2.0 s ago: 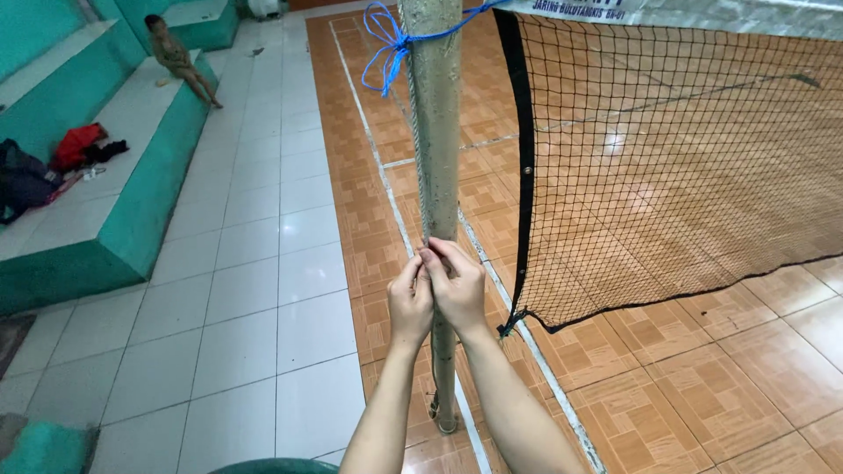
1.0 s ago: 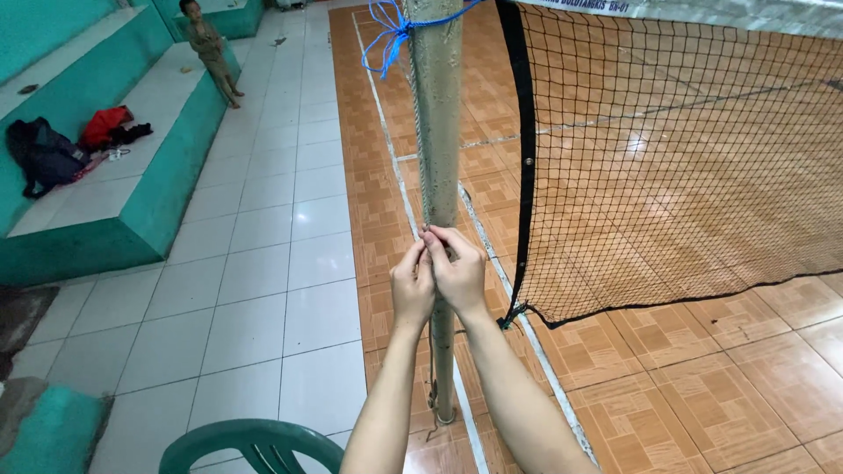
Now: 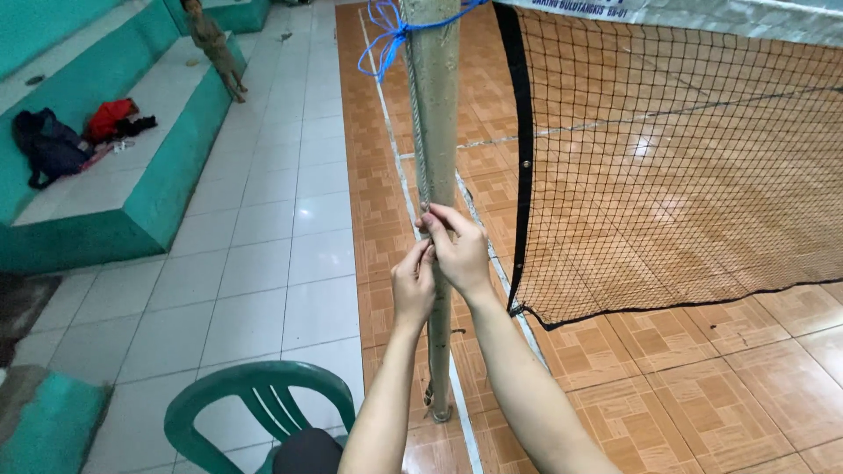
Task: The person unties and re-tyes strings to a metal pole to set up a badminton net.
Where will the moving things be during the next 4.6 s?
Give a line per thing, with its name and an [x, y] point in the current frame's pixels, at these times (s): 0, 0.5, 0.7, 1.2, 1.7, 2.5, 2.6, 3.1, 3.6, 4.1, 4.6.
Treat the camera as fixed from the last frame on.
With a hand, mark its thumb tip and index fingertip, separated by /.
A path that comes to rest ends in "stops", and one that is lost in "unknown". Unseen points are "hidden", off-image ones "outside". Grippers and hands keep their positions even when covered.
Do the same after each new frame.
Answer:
blue string: [398, 32] [398, 32] [398, 32] [398, 32] [398, 32] [415, 24] [422, 25] [406, 64] outside [407, 30] [409, 49]
beige rope: [425, 211] [423, 218] [422, 220] [410, 150] [407, 130] [425, 106] [432, 101] [455, 7] outside [462, 12] [442, 39]
left hand: [431, 249]/[440, 240] [432, 248]/[441, 241] [428, 248]/[442, 248] [404, 101]/[405, 83] [394, 117]/[405, 110] outside outside outside outside outside [378, 20]/outside
right hand: [426, 215]/[420, 207] [417, 179]/[411, 169] [414, 163]/[409, 158] [400, 155]/[395, 150] [393, 62]/[397, 51] [403, 53]/[407, 54] [411, 62]/[413, 57] [391, 75]/[384, 80] [396, 2]/outside [399, 45]/[404, 25] [404, 64]/[415, 51]

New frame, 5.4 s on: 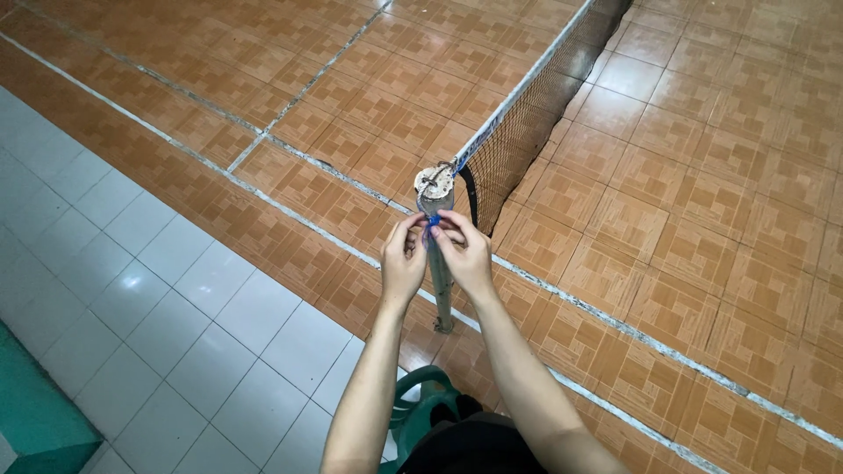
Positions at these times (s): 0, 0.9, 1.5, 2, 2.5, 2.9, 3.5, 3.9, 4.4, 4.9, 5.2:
black badminton net with white top band: [532, 116] [532, 116] [532, 116] [532, 116] [532, 116] [532, 116] [532, 116] [532, 116] [532, 116] [544, 97] [547, 96]
blue string: [432, 224] [423, 226] [427, 219] [425, 225] [424, 225] [419, 226] [423, 224] [423, 233] [431, 239] [447, 213] [448, 208]
left hand: [427, 231]/[426, 214] [436, 229]/[426, 218] [436, 258]/[436, 249] [418, 216]/[411, 211] [413, 218]/[415, 209] [416, 226]/[420, 219] [424, 219]/[422, 216] [427, 222]/[425, 221] [421, 221]/[425, 223] [412, 222]/[420, 222] [411, 225]/[414, 223]
right hand: [433, 229]/[438, 209] [426, 277]/[425, 275] [431, 222]/[436, 215] [430, 232]/[427, 229] [432, 232]/[445, 215] [428, 237]/[428, 232] [426, 239]/[425, 233] [439, 216]/[440, 216] [457, 221]/[455, 217] [458, 230]/[450, 218] [453, 230]/[452, 222]

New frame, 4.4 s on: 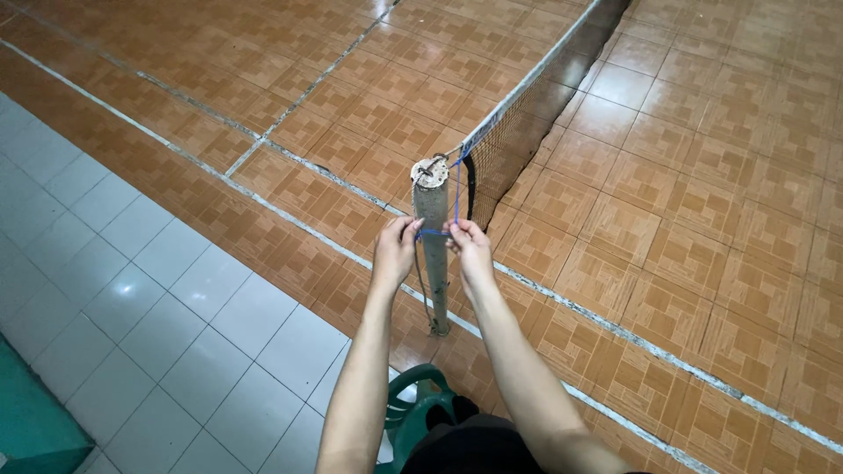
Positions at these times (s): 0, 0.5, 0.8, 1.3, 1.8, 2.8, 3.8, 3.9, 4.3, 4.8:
black badminton net with white top band: [533, 105] [533, 109] [537, 109] [530, 113] [532, 112] [533, 119] [530, 117] [536, 121] [541, 136] [555, 138]
blue string: [437, 233] [455, 206] [457, 200] [456, 193] [497, 203] stops
beige rope: [415, 204] [410, 207] [410, 204] [407, 206] [408, 206] [408, 201] [440, 190] [445, 198] [444, 235] [440, 220]
left hand: [419, 223]/[423, 226] [410, 225]/[418, 225] [409, 227]/[412, 225] [407, 220]/[411, 212] [407, 220]/[415, 213] [409, 212]/[412, 206] [437, 225]/[437, 211] [437, 223]/[437, 210] [442, 219]/[441, 212] [434, 236]/[438, 226]
right hand: [453, 224]/[451, 221] [454, 233]/[447, 222] [450, 233]/[449, 226] [448, 235]/[444, 227] [450, 197]/[445, 190] [442, 172]/[435, 166] [448, 197]/[437, 191] [456, 203]/[444, 201] [451, 246]/[443, 247] [446, 227]/[442, 217]

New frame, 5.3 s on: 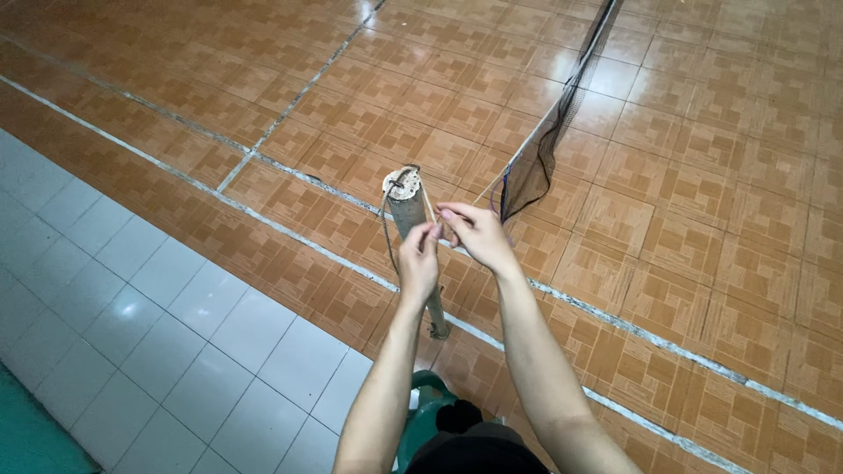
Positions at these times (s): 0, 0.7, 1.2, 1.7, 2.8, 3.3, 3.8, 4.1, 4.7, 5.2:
black badminton net with white top band: [553, 125] [561, 109] [555, 121] [556, 121] [560, 126] [564, 122] [561, 122] [568, 123] [575, 130] [574, 127]
left hand: [437, 231]/[442, 226] [439, 241]/[448, 241] [421, 216]/[426, 214] [428, 235]/[437, 234] [414, 243]/[426, 239] [428, 239]/[435, 237] [417, 208]/[418, 203] [423, 231]/[427, 227] [428, 249]/[435, 237] [425, 231]/[431, 224]
right hand: [444, 214]/[436, 204] [449, 220]/[443, 211] [432, 233]/[425, 225] [446, 219]/[435, 212] [425, 219]/[419, 211] [450, 220]/[445, 212] [428, 232]/[425, 222] [439, 243]/[433, 221] [432, 239]/[426, 229] [444, 234]/[437, 225]

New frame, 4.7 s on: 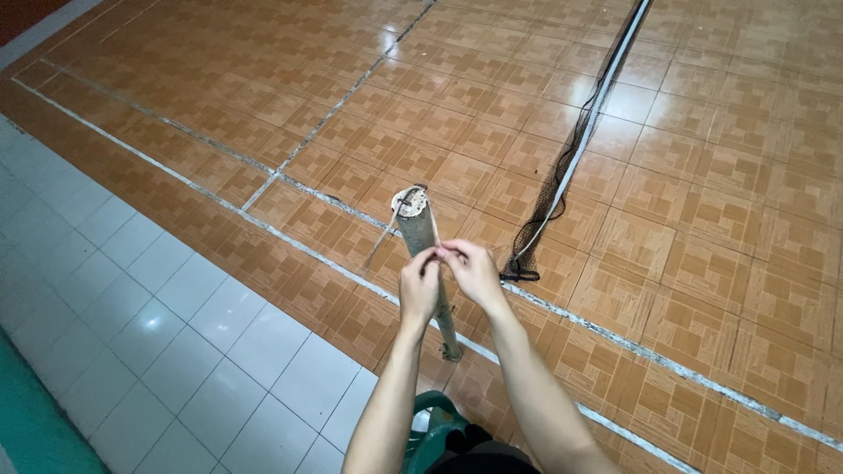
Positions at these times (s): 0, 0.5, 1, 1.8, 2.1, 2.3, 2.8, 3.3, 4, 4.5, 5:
black badminton net with white top band: [577, 147] [575, 145] [569, 140] [559, 153] [555, 163] [551, 170] [546, 186] [554, 191] [535, 204] [531, 209] [528, 205]
beige rope: [437, 240] [433, 241] [432, 237] [434, 242] [431, 252] [441, 290] [470, 302] [476, 308] [475, 334] [485, 306] [486, 294]
left hand: [435, 263]/[442, 251] [432, 246]/[438, 239] [429, 246]/[430, 233] [432, 251]/[439, 246] [422, 245]/[424, 236] [435, 267]/[440, 256] [467, 278]/[468, 297] [477, 287]/[478, 292] [494, 313]/[500, 317] [499, 277]/[492, 291] [491, 278]/[492, 282]
right hand: [439, 254]/[434, 243] [450, 248]/[444, 240] [436, 250]/[430, 246] [435, 237]/[427, 228] [454, 287]/[448, 280] [459, 282]/[453, 277] [479, 292]/[471, 282] [482, 303]/[483, 296] [504, 291]/[500, 288] [488, 299]/[489, 296] [504, 277]/[499, 269]

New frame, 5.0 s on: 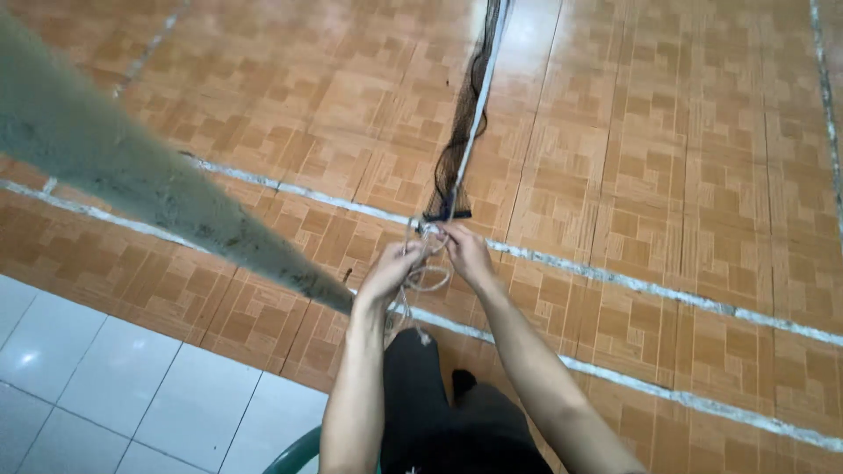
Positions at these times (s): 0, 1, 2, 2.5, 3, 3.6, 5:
black badminton net with white top band: [470, 116] [496, 112] [486, 88] [463, 85] [460, 84] [467, 85] [473, 53]
blue string: hidden hidden hidden [439, 185] [439, 185] [446, 168] [444, 194]
beige rope: [421, 273] [450, 278] [444, 238] [436, 226] [439, 241] [456, 248] [448, 201]
left hand: [424, 249]/[427, 255] [440, 258]/[444, 265] [462, 210]/[445, 211] [437, 210]/[440, 214] [433, 226]/[443, 222] [443, 161]/[447, 167] [428, 146]/[431, 148]
right hand: [446, 239]/[437, 228] [450, 242]/[441, 233] [426, 261]/[425, 256] [449, 202]/[463, 201] [448, 178]/[449, 184] [447, 201]/[444, 197] [451, 142]/[445, 140]

